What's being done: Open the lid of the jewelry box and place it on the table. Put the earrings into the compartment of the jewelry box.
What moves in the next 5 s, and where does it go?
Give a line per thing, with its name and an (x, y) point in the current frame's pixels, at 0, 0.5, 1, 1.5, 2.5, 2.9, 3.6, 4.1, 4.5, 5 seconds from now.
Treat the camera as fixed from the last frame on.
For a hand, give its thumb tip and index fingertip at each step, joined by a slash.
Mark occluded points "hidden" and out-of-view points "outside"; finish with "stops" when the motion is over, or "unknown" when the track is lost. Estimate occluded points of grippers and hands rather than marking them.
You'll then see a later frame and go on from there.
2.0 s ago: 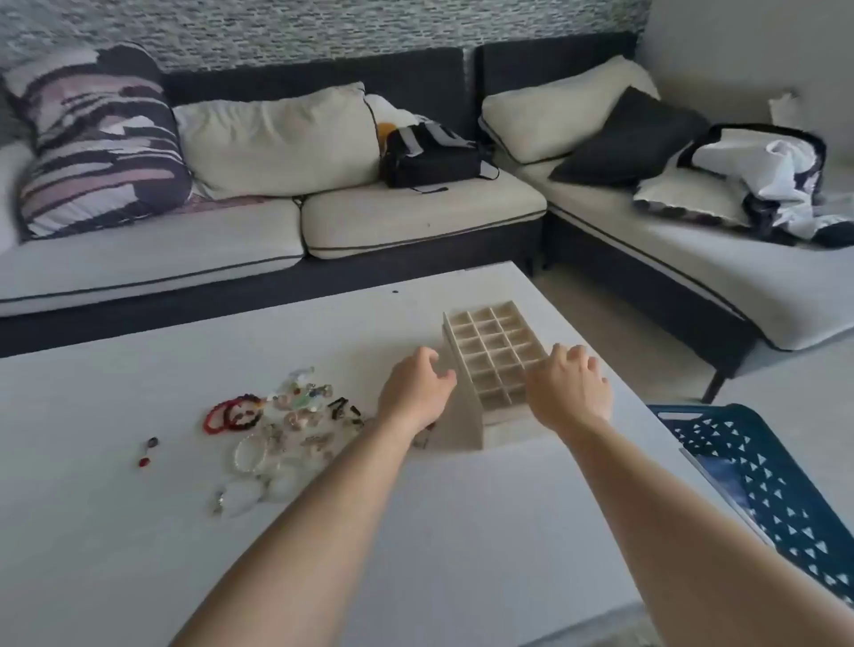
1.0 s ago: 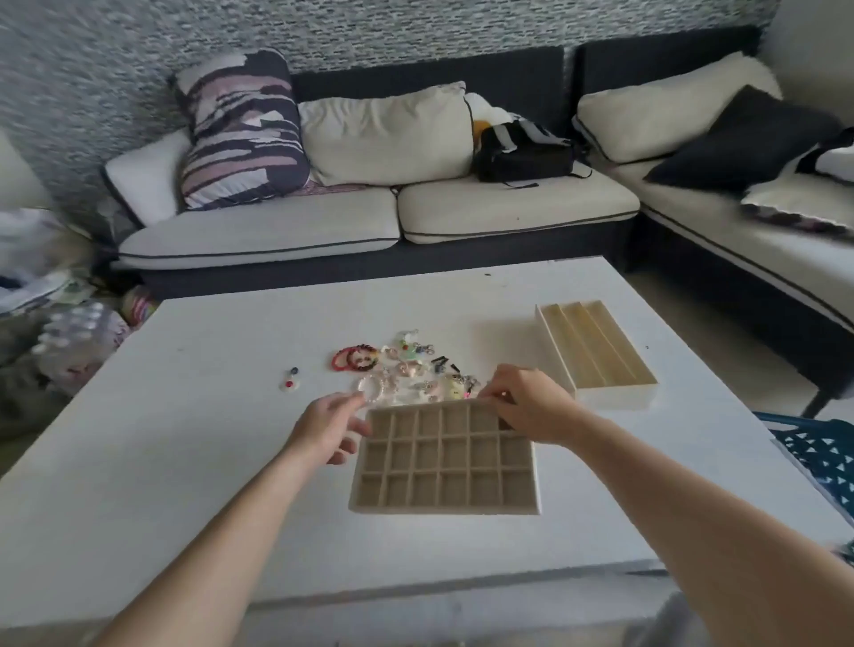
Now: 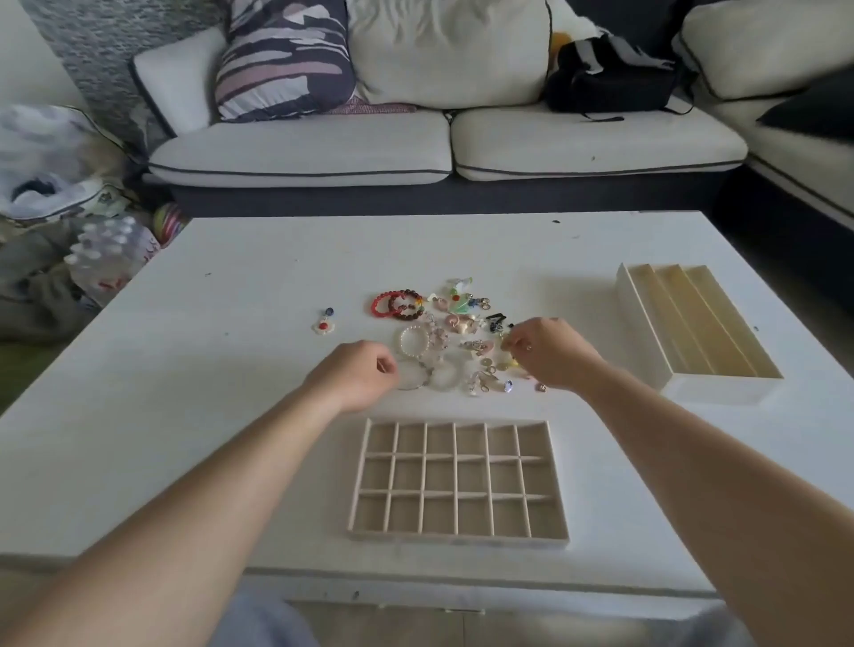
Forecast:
gold and pink hoop earring: hidden hidden hidden hidden (485, 342) (477, 333) (431, 339) (392, 402) (383, 431) (377, 434)
left hand: (394, 375)/(394, 379) (432, 347)/(436, 353) (432, 359)/(432, 362) (435, 354)/(435, 358) (439, 354)/(440, 359) (441, 346)/(448, 332) (420, 330)/(418, 319) (376, 394)/(383, 385) (373, 426)/(377, 411) (374, 432)/(374, 422)
right hand: (524, 341)/(503, 353) (497, 349)/(479, 349) (490, 345)/(483, 352) (500, 342)/(487, 345) (502, 351)/(482, 346) (494, 330)/(474, 323) (439, 349)/(440, 330) (396, 412)/(400, 401) (394, 432)/(393, 432) (392, 441)/(388, 447)

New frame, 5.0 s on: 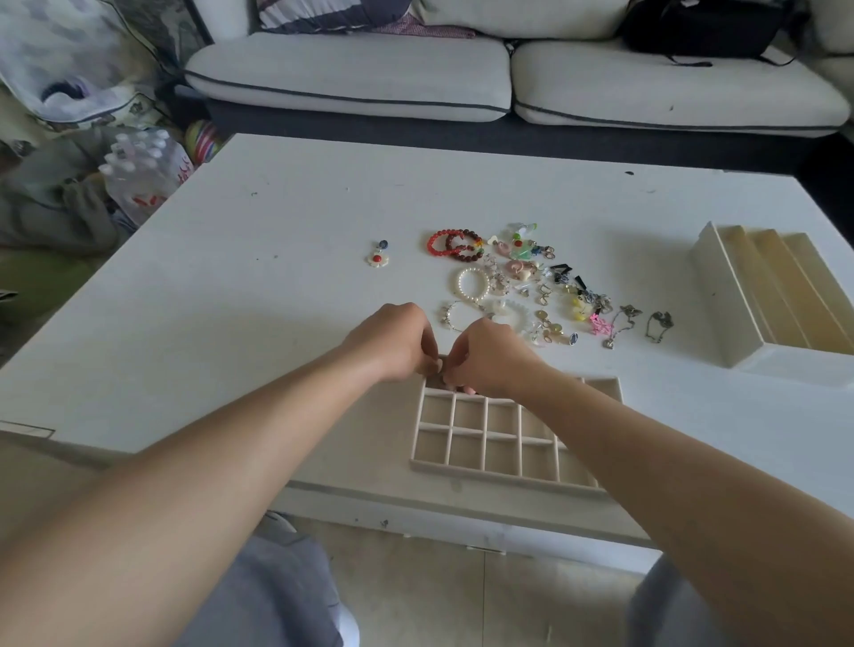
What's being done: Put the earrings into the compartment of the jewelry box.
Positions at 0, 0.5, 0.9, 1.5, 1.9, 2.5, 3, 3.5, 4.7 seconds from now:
gold and pink hoop earring: hidden hidden hidden hidden hidden (525, 270) (520, 261) (513, 254) (467, 289)
left hand: (436, 369)/(437, 359) (417, 351)/(426, 349) (435, 360)/(438, 353) (452, 364)/(431, 350) (442, 357)/(434, 349) (491, 253)/(494, 263) (474, 241)/(480, 247) (504, 234)/(517, 239) (455, 280)/(450, 278)
right hand: (455, 379)/(451, 384) (448, 374)/(449, 379) (448, 372)/(435, 378) (453, 371)/(451, 383) (461, 359)/(445, 364) (552, 262)/(536, 258) (512, 263)/(517, 266) (514, 243)/(513, 257) (486, 295)/(484, 287)

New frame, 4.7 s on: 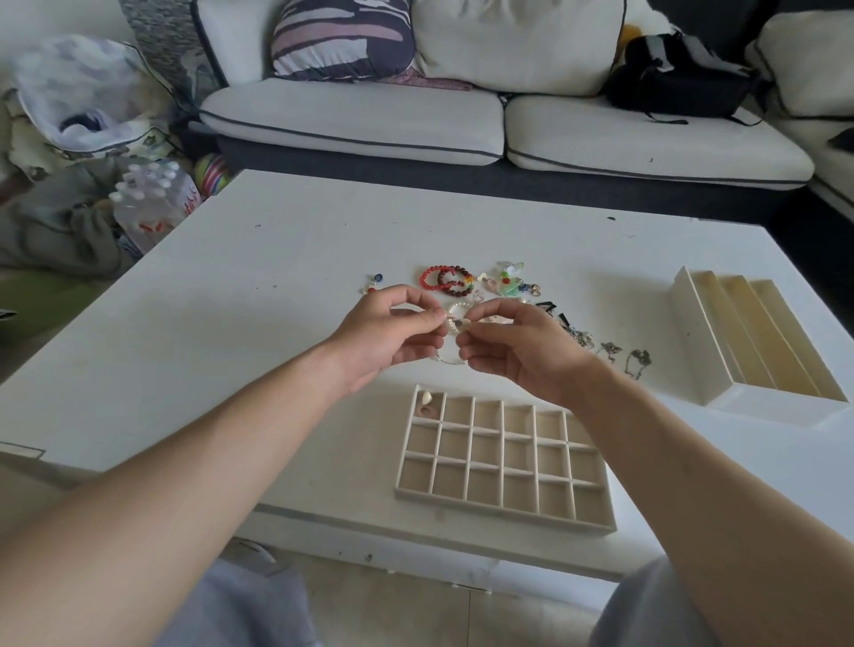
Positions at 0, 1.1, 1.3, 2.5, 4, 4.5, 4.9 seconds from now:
gold and pink hoop earring: (454, 324) (448, 370) (445, 380) (436, 400) stops
left hand: (443, 316)/(438, 313) (446, 382)/(435, 368) (438, 387)/(435, 379) (426, 399)/(425, 392) (428, 391)/(428, 391) stops
right hand: (471, 330)/(470, 323) (461, 368)/(455, 358) (461, 381)/(454, 372) (450, 394)/(438, 391) (445, 394)/(445, 389) (435, 391)/(445, 388) (419, 413)/(446, 387)

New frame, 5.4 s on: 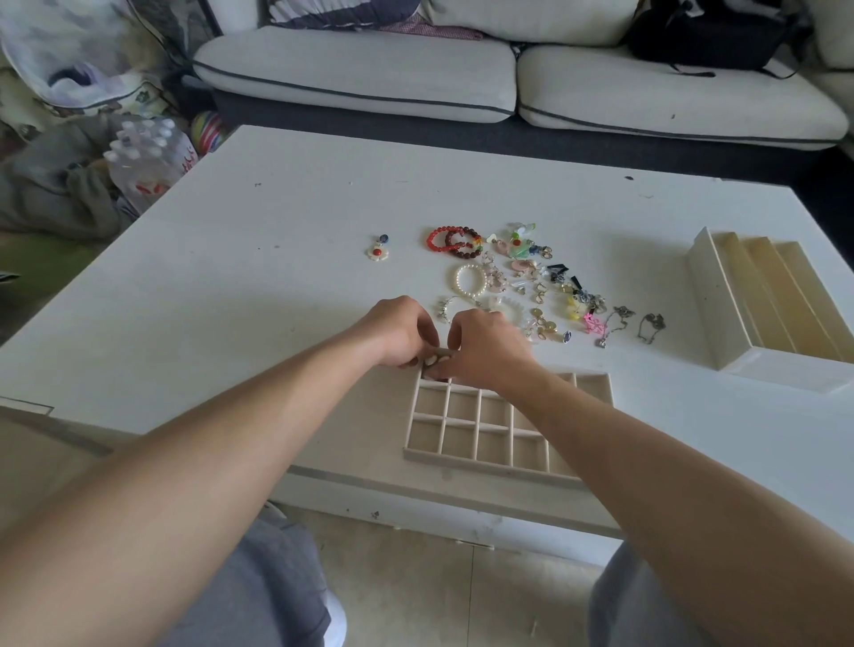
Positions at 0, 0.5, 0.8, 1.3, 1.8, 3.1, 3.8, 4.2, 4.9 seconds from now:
left hand: (433, 353)/(437, 350) (431, 343)/(433, 346) (452, 358)/(436, 351) (437, 360)/(436, 352) (422, 358)/(432, 350) (442, 368)/(438, 351) (436, 362)/(437, 351) (434, 328)/(437, 334) (502, 255)/(520, 250)
right hand: (428, 373)/(454, 347) (440, 350)/(457, 350) (437, 355)/(456, 350) (445, 370)/(451, 348) (435, 365)/(444, 345) (463, 357)/(452, 349) (460, 355)/(446, 355) (482, 324)/(469, 327) (536, 266)/(530, 257)

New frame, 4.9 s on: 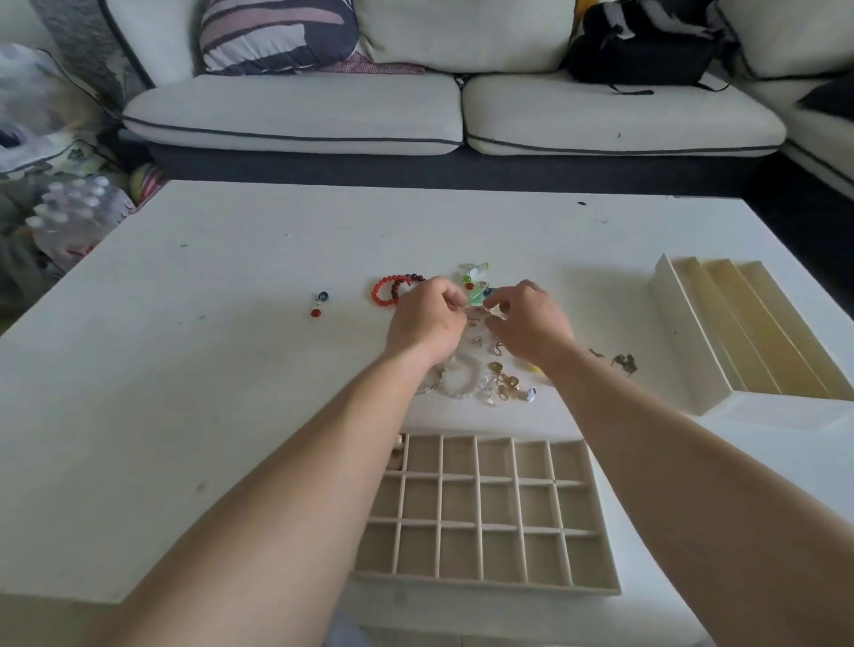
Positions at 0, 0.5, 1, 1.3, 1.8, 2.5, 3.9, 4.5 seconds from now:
gold and pink hoop earring: (476, 315) (469, 310) (489, 317) (475, 327) (477, 334) (446, 372) (421, 447) (423, 450)
left hand: (449, 309)/(468, 303) (438, 297)/(452, 295) (428, 315)/(448, 309) (476, 316)/(488, 324) (468, 339)/(466, 323) (446, 355)/(439, 345) (401, 428)/(400, 424) (392, 433)/(399, 436)
right hand: (490, 314)/(484, 303) (474, 313)/(469, 307) (499, 306)/(479, 309) (483, 317)/(469, 312) (476, 337)/(470, 330) (449, 372)/(449, 374) (421, 447)/(440, 453) (423, 452)/(433, 453)

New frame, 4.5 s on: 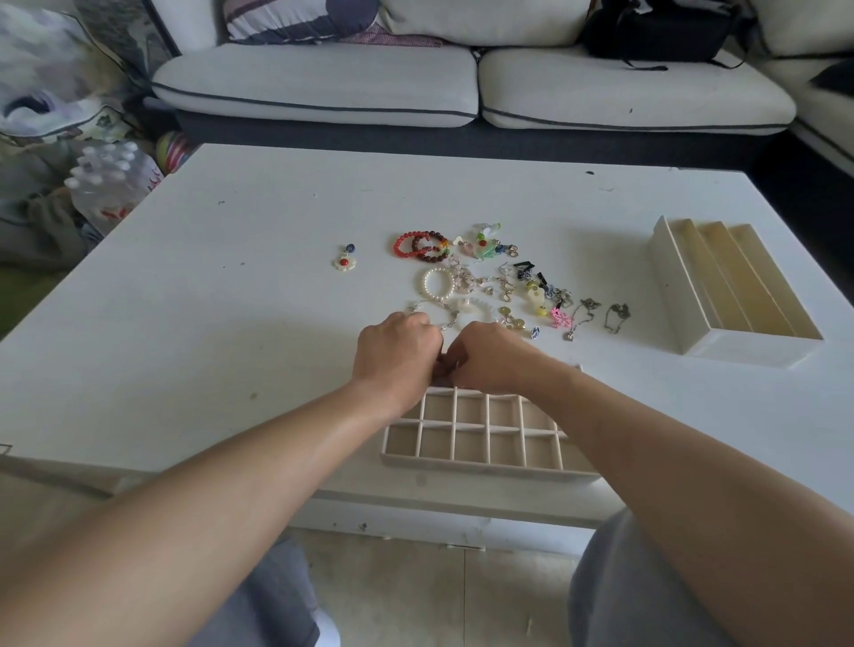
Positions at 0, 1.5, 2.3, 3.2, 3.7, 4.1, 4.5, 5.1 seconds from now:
gold and pink hoop earring: (466, 247) (466, 247) (462, 252) (487, 282) (463, 310) (456, 327) (453, 331) (445, 359)
left hand: (414, 358)/(420, 360) (425, 249)/(444, 235) (427, 235)/(445, 230) (487, 274)/(488, 271) (456, 300)/(463, 290) (446, 300)/(453, 298) (453, 337)/(446, 322) (447, 361)/(440, 352)
right hand: (441, 373)/(449, 377) (510, 247)/(488, 244) (477, 253)/(473, 248) (486, 293)/(489, 278) (466, 317)/(459, 302) (455, 302)/(452, 311) (457, 311)/(453, 323) (461, 350)/(457, 353)

